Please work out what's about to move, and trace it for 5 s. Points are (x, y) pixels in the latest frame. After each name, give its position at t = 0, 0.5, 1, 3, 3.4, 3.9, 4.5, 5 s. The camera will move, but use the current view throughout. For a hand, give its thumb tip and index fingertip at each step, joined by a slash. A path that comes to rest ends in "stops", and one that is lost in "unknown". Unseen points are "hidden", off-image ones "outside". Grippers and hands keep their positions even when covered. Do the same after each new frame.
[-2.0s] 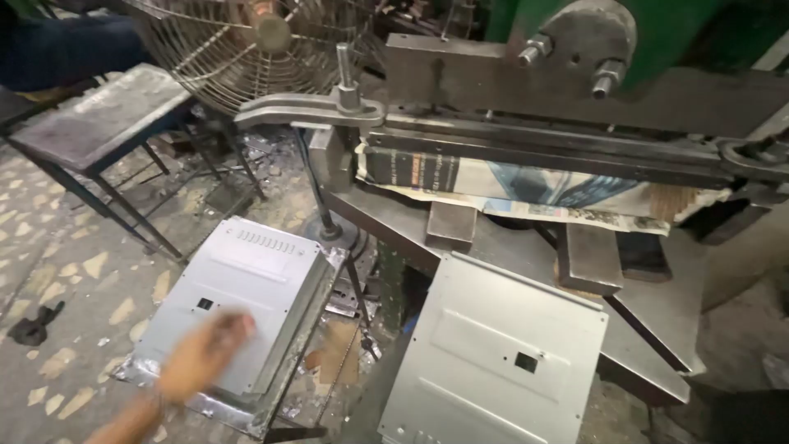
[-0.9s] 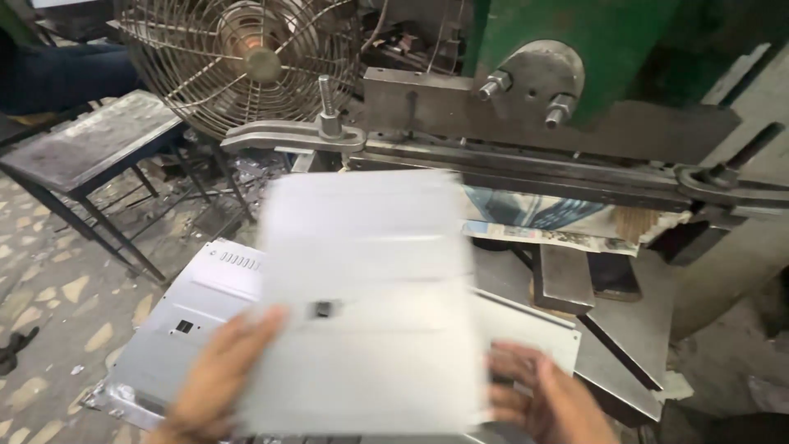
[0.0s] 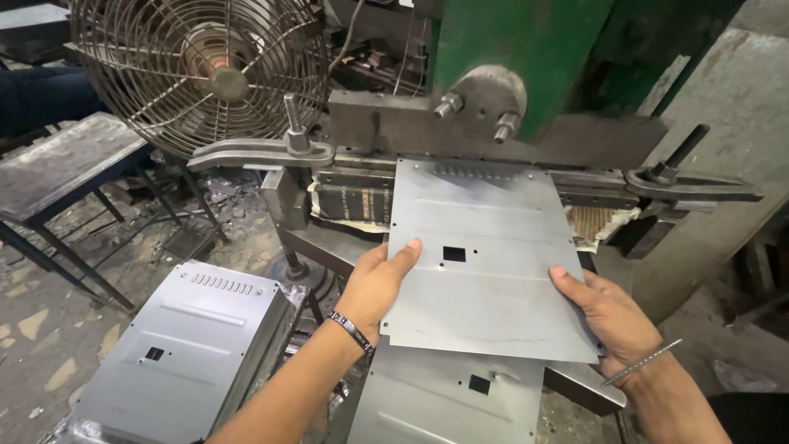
grey vented metal panel: (483, 253) (479, 272) (441, 347) (442, 397) stops
grey vented metal panel: (181, 352) (181, 352) (181, 352) (159, 375) (460, 282) (489, 255) (490, 259) (440, 392)
left hand: (416, 242)/(426, 248) (427, 332)/(433, 305) (384, 249)/(353, 190) (161, 434)/(164, 409) (381, 262)/(397, 273) (414, 237)/(424, 261) (418, 244)/(427, 264) (414, 375)/(408, 347)
right hand: (556, 269)/(539, 278) (549, 275)/(579, 234) (482, 344)/(483, 343) (577, 370)/(595, 365) (543, 276)/(518, 290) (554, 241)/(538, 257) (555, 243)/(540, 250) (463, 365)/(490, 336)

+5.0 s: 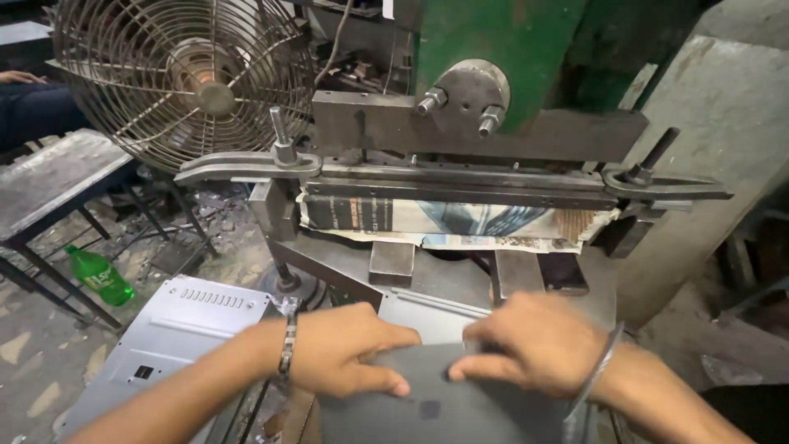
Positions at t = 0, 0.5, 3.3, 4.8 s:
grey vented metal panel: (438, 401) (471, 258) (449, 389) (449, 389)
grey vented metal panel: (173, 352) (173, 352) hidden (474, 267)
left hand: (411, 384)/(405, 357) (400, 255)/(408, 268) unknown
right hand: (460, 373)/(485, 344) (548, 242)/(530, 258) (555, 326)/(549, 318) (546, 260)/(553, 255)

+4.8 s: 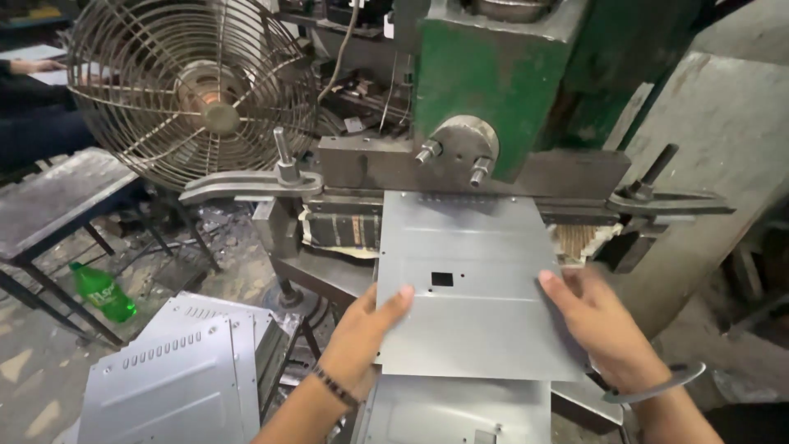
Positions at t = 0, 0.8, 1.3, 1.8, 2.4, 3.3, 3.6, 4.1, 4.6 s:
grey vented metal panel: (471, 281) (460, 291) (478, 272) (480, 271) (472, 282) (459, 427) stops
grey vented metal panel: (163, 401) (163, 401) (163, 401) (163, 401) (163, 401) (129, 439) (417, 326) (476, 281) (471, 287)
left hand: (407, 287)/(408, 293) (389, 276)/(354, 262) (403, 247)/(408, 259) (405, 247)/(412, 254) (405, 275)/(415, 267) outside (329, 322)/(346, 303) (411, 261)/(419, 259) (410, 266)/(414, 265)
right hand: (543, 273)/(550, 268) (525, 274)/(510, 286) (540, 253)/(524, 272) (540, 252)/(525, 268) (547, 275)/(530, 275) (526, 418)/(511, 417) (506, 316)/(478, 327) (539, 264)/(537, 266) (535, 268)/(527, 270)

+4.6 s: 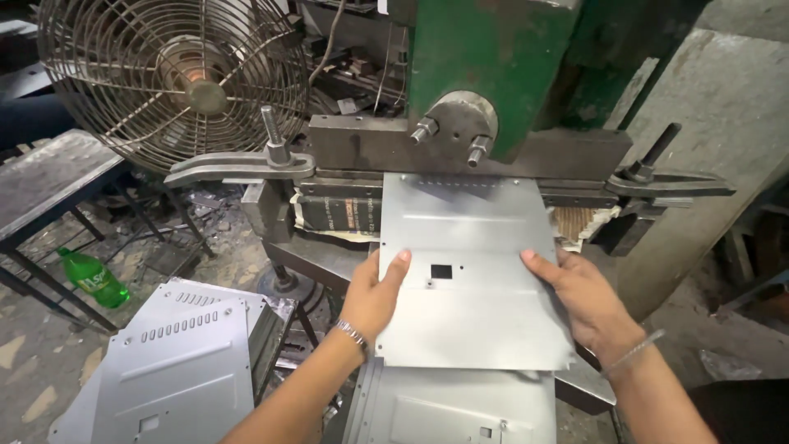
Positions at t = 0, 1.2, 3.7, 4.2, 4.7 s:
grey vented metal panel: (469, 271) (470, 259) (451, 411) stops
grey vented metal panel: (176, 388) (176, 388) hidden (483, 270) (492, 268)
left hand: (407, 251)/(411, 250) (402, 229)/(404, 238) unknown
right hand: (531, 253)/(523, 255) (540, 230)/(521, 250) (526, 413)/(552, 404) (551, 271)/(529, 282) (555, 271)/(536, 284)

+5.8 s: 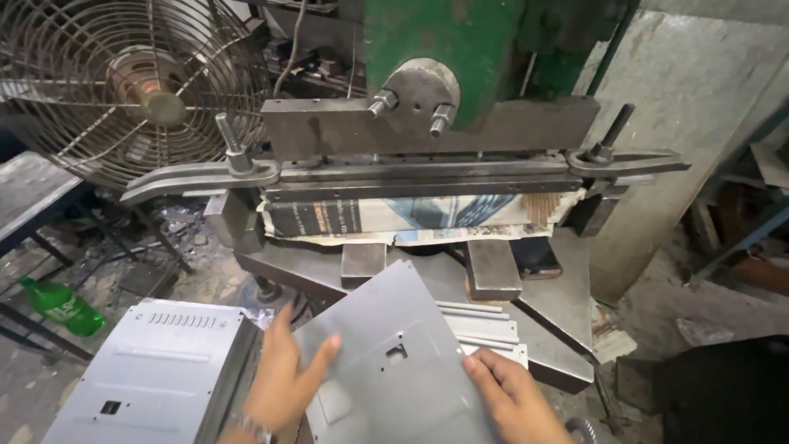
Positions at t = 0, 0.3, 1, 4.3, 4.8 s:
grey vented metal panel: (388, 376) (402, 353) (441, 252) hidden (431, 397)
grey vented metal panel: (148, 392) (148, 392) (148, 392) (335, 329) (430, 255)
left hand: (334, 344)/(290, 308) (326, 388)/(324, 371) (370, 247)/(385, 248) (275, 375)/(276, 364) (364, 292)/(378, 293)
right hand: (469, 364)/(458, 373) (508, 357)/(491, 353) (513, 244)/(499, 243) (490, 337)/(452, 346) (515, 266)/(500, 276)

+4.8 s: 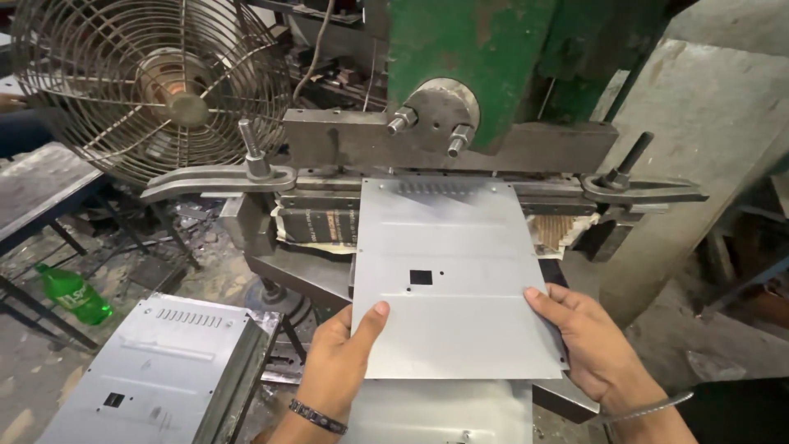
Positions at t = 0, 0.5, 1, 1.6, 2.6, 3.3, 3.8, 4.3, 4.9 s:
grey vented metal panel: (452, 277) (450, 282) (392, 411) (441, 309) (449, 281) (431, 413) stops
grey vented metal panel: (148, 388) (148, 388) (148, 388) (148, 388) (148, 388) (148, 388) (287, 372) (356, 363) (460, 285)
left hand: (380, 305)/(392, 306) (383, 312)/(392, 314) (323, 411)/(326, 385) (366, 298)/(367, 287) (384, 269)/(386, 268) (228, 306)/(215, 301) unknown
right hand: (530, 291)/(514, 299) (527, 297)/(511, 299) (458, 379)/(473, 290) (519, 294)/(498, 303) (522, 263)/(505, 273) (590, 322)/(578, 327) (550, 344)/(532, 347) (440, 330)/(420, 328) (514, 244)/(501, 257)

